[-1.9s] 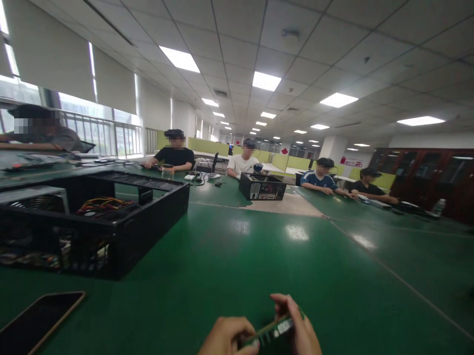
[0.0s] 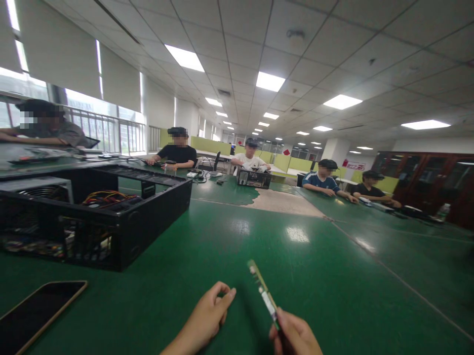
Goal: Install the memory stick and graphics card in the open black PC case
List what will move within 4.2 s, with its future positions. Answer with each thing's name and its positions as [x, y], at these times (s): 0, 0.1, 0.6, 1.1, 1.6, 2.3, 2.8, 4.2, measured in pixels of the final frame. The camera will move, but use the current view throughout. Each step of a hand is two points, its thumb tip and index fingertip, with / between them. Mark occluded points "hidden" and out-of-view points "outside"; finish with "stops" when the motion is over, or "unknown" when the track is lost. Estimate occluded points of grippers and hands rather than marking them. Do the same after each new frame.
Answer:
green memory stick: [264, 293] [282, 282] [283, 287] [322, 273] [351, 259] [354, 253] hidden [330, 337]
black PC case with red graphics card: hidden [382, 276] [382, 276] [382, 276] [382, 276] [382, 276] [375, 265] [315, 321]
left hand: [237, 289]/[232, 300] [238, 290]/[233, 302] [238, 297]/[235, 305] [238, 303]/[235, 308] [238, 303]/[234, 309] [238, 304]/[234, 313] [235, 306]/[233, 313] [298, 336]/[281, 308]
right hand: [279, 305]/[270, 333] [285, 301]/[274, 320] [290, 305]/[276, 318] [317, 299]/[304, 296] [341, 279]/[330, 277] [343, 265]/[334, 265] [332, 228]/[335, 234] [385, 345]/[356, 316]

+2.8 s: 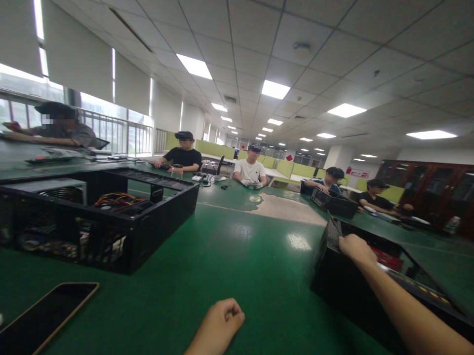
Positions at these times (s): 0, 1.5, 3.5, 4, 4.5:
black PC case with red graphics card: [385, 281] [330, 337] [320, 337] [292, 259] [276, 216]
left hand: [243, 317]/[240, 324] [314, 352]/[294, 323] outside unknown
right hand: [339, 239]/[343, 246] outside/[370, 335] unknown

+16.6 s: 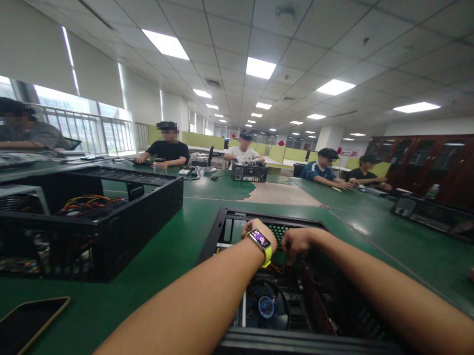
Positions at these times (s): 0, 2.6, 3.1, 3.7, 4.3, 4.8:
black PC case with blue-label fan: [285, 291] [280, 283] [274, 261] [263, 204] [257, 183] [257, 183]
right hand: [287, 270]/[287, 261] [293, 293]/[284, 278] unknown

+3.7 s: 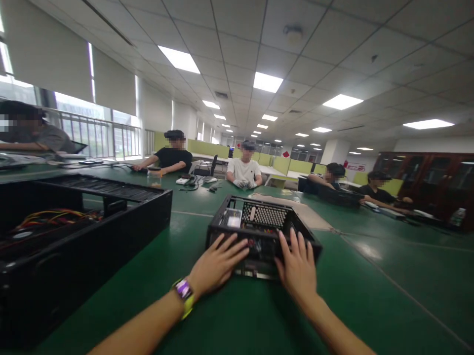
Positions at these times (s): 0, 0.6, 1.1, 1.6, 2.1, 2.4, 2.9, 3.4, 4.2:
black PC case with blue-label fan: [263, 235] [256, 208] stops
left hand: [232, 273]/[247, 256] [187, 325]/[182, 324] unknown
right hand: [285, 266]/[286, 239] [288, 338]/[285, 324] unknown

